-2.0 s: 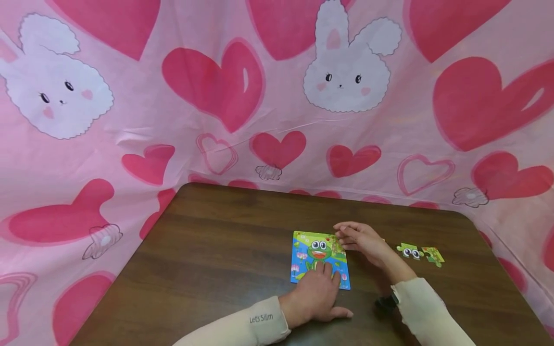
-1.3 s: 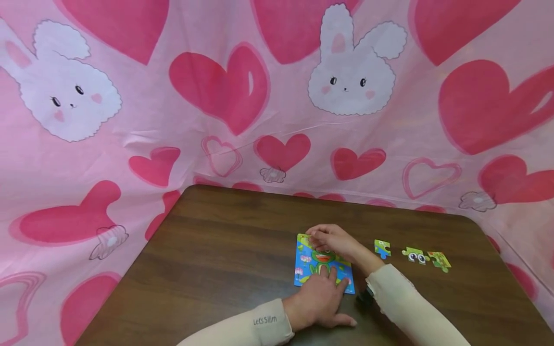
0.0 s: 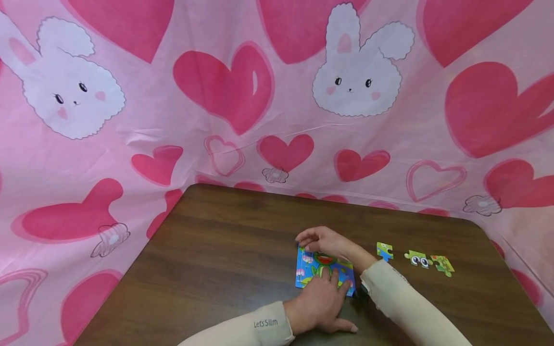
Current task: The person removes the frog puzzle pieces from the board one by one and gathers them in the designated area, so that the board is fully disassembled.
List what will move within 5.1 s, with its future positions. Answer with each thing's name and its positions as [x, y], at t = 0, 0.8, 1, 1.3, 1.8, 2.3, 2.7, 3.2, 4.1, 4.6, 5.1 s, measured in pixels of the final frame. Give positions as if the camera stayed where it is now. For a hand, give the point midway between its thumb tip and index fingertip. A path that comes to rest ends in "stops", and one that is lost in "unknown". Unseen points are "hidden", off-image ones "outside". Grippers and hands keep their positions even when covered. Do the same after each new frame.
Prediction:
blue puzzle piece with pink lotus: [307, 259] [307, 259] [307, 259] [308, 258] [307, 258] [310, 256] [319, 248] [343, 247] [388, 264] [390, 271] [389, 273]
right hand: [302, 247] [303, 253] [304, 254] [304, 254] [305, 253] [305, 250] [314, 243] [338, 240] [385, 255] [388, 265] [389, 266]

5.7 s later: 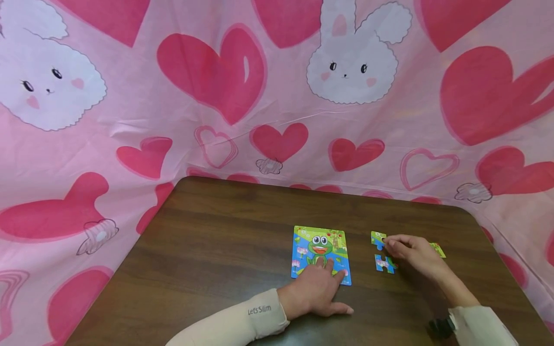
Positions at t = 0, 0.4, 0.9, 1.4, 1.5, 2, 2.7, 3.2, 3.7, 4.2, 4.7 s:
right hand: [388, 243] [370, 234] [353, 231] [335, 233] [332, 233] [323, 232] [314, 232] [315, 235] stops

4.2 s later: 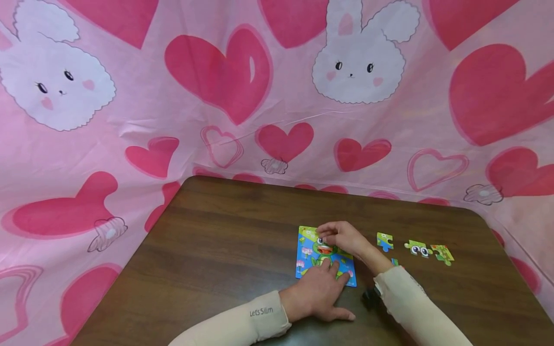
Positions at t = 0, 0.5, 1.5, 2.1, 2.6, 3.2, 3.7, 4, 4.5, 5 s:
frog mouth puzzle piece: [324, 251] [325, 250] [335, 247] [361, 247] [388, 252] [415, 265] [429, 275] stops
right hand: [320, 237] [320, 239] [328, 232] [355, 232] [383, 237] [408, 251] [421, 262] [424, 263] [430, 258] [430, 257]

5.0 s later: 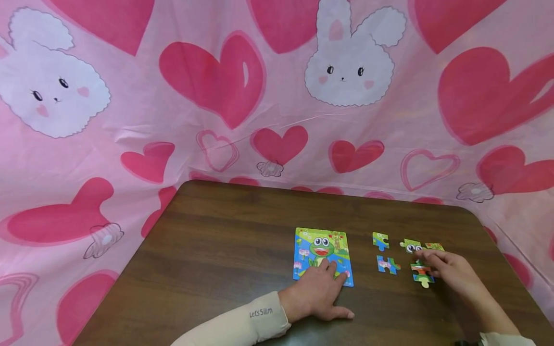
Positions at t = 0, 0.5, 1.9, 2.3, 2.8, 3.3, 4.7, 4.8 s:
right hand: [425, 255] [425, 254] [376, 237] [356, 233] [335, 233] [326, 236] [329, 242] [329, 243]

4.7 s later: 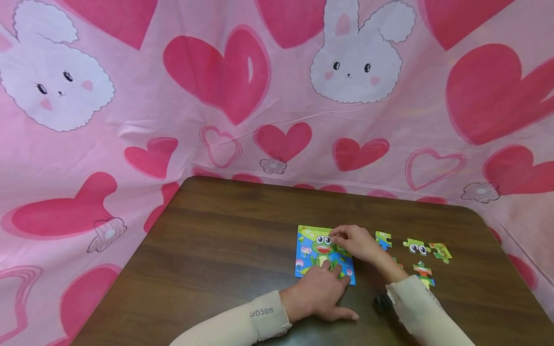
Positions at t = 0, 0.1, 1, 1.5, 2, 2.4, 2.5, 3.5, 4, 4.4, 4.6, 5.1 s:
blue and green edge puzzle piece: [343, 254] [343, 254] [342, 251] [350, 246] [366, 246] [390, 249] [400, 251] [452, 273] [457, 276] stops
right hand: [331, 240] [331, 241] [335, 250] [344, 241] [363, 239] [389, 242] [399, 245] [451, 266] [463, 269] [469, 269] [470, 268] [454, 261]

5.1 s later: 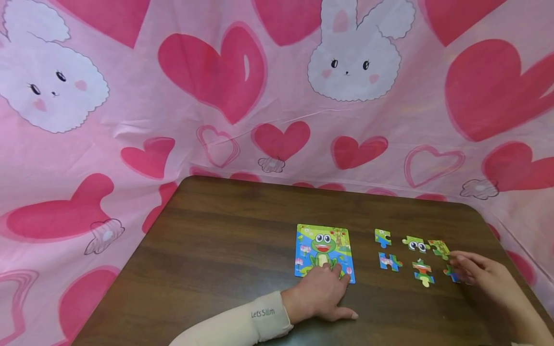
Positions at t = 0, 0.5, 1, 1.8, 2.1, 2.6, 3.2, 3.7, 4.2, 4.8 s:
right hand: [453, 259] [416, 243] [369, 230] [319, 241] [309, 241] [304, 243] [304, 248] [305, 251] stops

